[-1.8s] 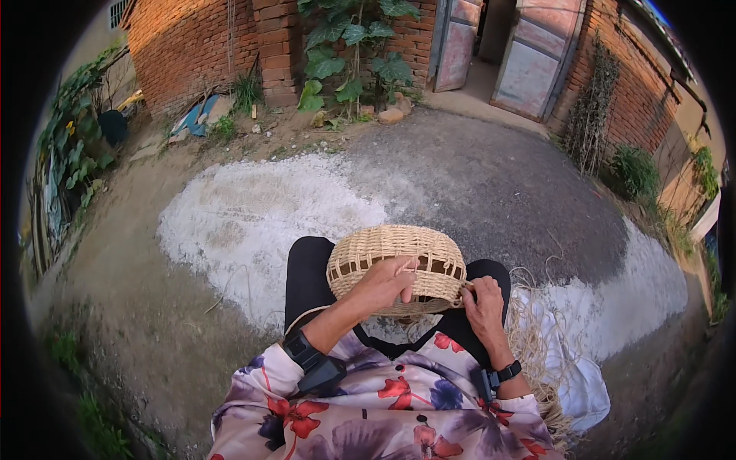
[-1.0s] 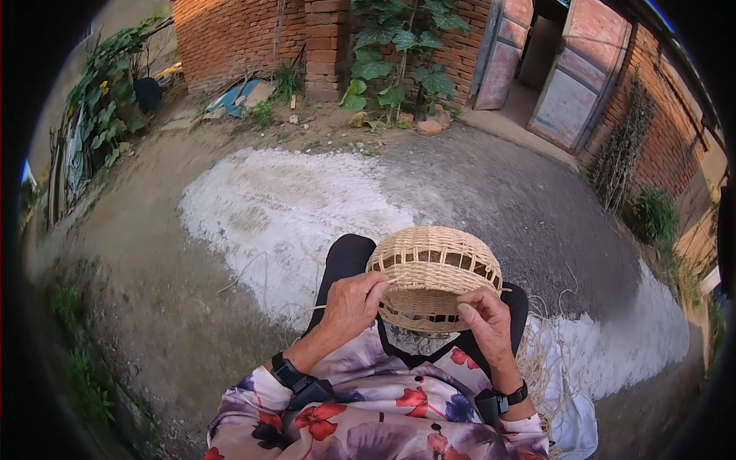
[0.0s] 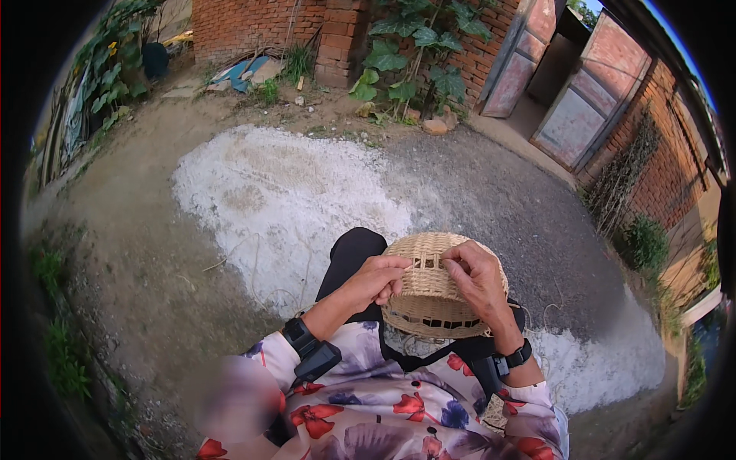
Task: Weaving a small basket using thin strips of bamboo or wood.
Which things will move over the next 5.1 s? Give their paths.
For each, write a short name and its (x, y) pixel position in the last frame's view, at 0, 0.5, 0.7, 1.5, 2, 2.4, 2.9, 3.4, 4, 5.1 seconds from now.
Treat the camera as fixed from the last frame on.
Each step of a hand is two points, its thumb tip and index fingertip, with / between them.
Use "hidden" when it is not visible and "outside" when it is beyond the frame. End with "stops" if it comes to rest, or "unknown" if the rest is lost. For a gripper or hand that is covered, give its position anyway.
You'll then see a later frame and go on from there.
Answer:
thin pale weaving strand: (412, 268) (413, 273) (412, 274) (417, 242) (334, 314) (283, 355) (283, 355) (283, 355) hidden hidden
long pale weaving strand: (241, 244) (241, 244) (241, 244) (241, 244) (241, 244) (241, 244) (241, 244) (235, 247) (298, 291) (456, 385)
left hand: (400, 271)/(412, 265) (404, 281)/(412, 272) (403, 283)/(412, 275) (404, 246)/(409, 242) (300, 242)/(298, 244) (245, 300)/(245, 303) (271, 311)/(270, 314) (254, 291)/(251, 290) (391, 327)/(394, 323) (426, 304)/(432, 293)
right hand: (450, 262)/(449, 258) (421, 270)/(420, 264) (421, 272)/(420, 265) (422, 246)/(426, 246) (442, 258)/(443, 261) (498, 242)/(500, 243) (512, 258)/(507, 260) (508, 253)/(503, 253) (416, 296)/(399, 298) (422, 340)/(419, 347)

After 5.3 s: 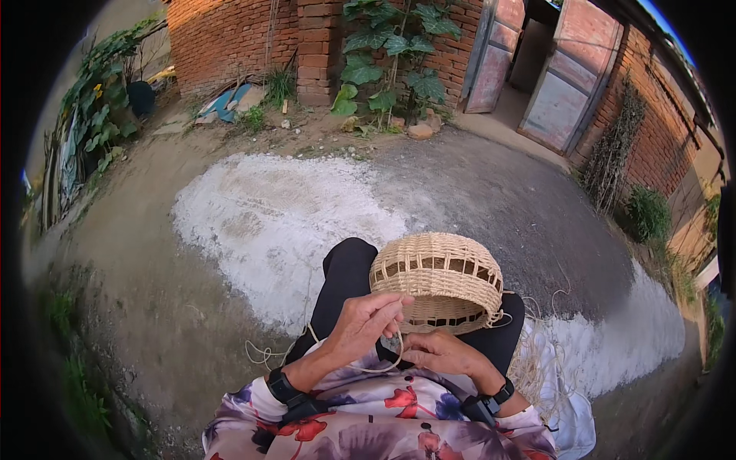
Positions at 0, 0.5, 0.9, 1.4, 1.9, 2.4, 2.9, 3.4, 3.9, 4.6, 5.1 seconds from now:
long pale weaving strand: (385, 368) (301, 292) (319, 286) (310, 298) (295, 297) (328, 275) (336, 275) (343, 287) (340, 288) (333, 291) (344, 291)
left hand: (395, 304)/(405, 297) (379, 277)/(379, 274) (394, 272)/(397, 269) (399, 281)/(403, 275) (386, 259)/(384, 260) (403, 267)/(404, 264) (408, 270)/(409, 267) (413, 275)/(428, 247) (413, 273)/(411, 244) (423, 266)/(419, 263) (415, 270)/(412, 266)
right hand: (404, 356)/(403, 354) (430, 354)/(424, 348) (433, 317)/(428, 314) (411, 268)/(413, 264) (416, 275)/(417, 268) (424, 267)/(427, 266) (443, 259)/(440, 250) (443, 271)/(435, 239) (441, 265)/(441, 239) (438, 268)/(437, 247) (426, 263)/(432, 260)

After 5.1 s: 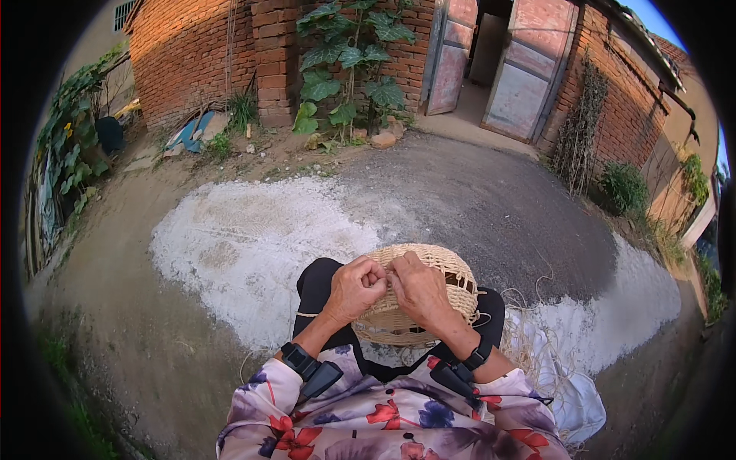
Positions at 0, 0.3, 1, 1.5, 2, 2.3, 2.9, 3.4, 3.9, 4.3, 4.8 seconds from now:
small woven straw basket: (414, 293) (418, 292) (386, 285) (415, 292) (414, 292) (413, 291) (413, 292) (405, 298) stops
long pale weaving strand: (308, 315) (395, 265) (502, 281) (388, 304) (324, 288) (317, 277) (326, 291) (310, 297) (334, 288) (330, 286) (327, 287)
left hand: (384, 283)/(380, 279) (384, 266)/(384, 261) (474, 285)/(475, 278) (378, 286)/(371, 273) (401, 274)/(398, 268) (390, 272)/(389, 269) (396, 280)/(408, 265) (372, 301)/(376, 273) (406, 282)/(409, 285) (386, 287)/(390, 284) (404, 296)/(412, 273)
right hand: (392, 274)/(398, 271) (429, 273)/(433, 269) (546, 278)/(547, 286) (440, 275)/(442, 278) (420, 266)/(419, 270) (437, 268)/(435, 267) (429, 281)/(429, 273) (384, 297)/(387, 291) (430, 280)/(430, 281) (435, 280)/(434, 273) (423, 293)/(422, 289)

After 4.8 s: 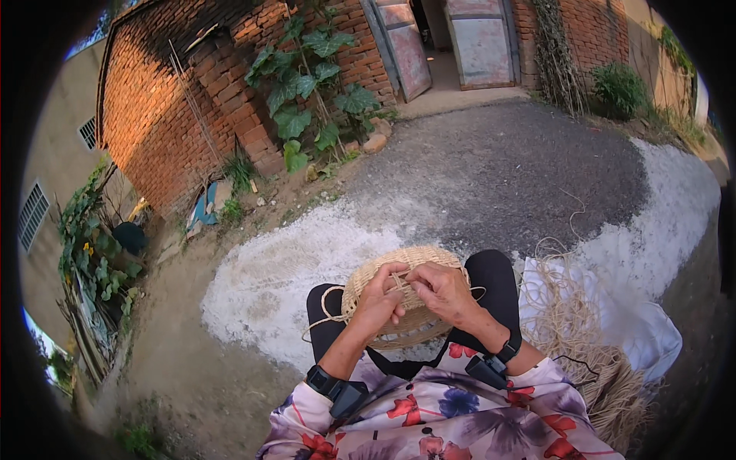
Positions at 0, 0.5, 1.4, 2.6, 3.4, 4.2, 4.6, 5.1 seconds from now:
left hand: (402, 293)/(404, 268) (375, 302)/(372, 277) (395, 295)/(395, 291) (385, 282)/(386, 268) (419, 292)/(415, 289) (418, 295)/(415, 294) (407, 293)/(406, 292) (402, 290)/(401, 292)
right hand: (416, 285)/(415, 281) (398, 309)/(395, 295) (432, 275)/(426, 269) (433, 288)/(437, 286) (428, 283)/(437, 290) (427, 295)/(433, 290) (424, 296)/(426, 289) (421, 288)/(422, 282)

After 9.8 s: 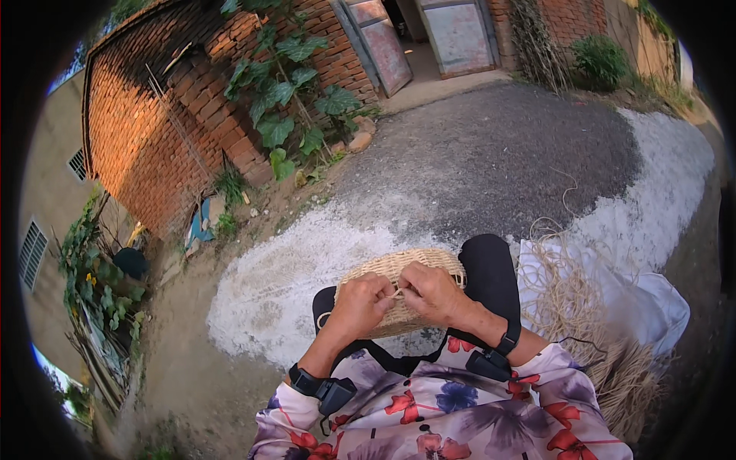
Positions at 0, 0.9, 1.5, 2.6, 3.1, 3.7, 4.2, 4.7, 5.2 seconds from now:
left hand: (386, 298)/(383, 294) (393, 297)/(389, 299) (392, 297)/(389, 297) (397, 301)/(394, 303) (396, 303)/(395, 305) (396, 301)/(391, 300) (391, 289)/(387, 291) (394, 300)/(390, 295) (389, 298)/(387, 298)

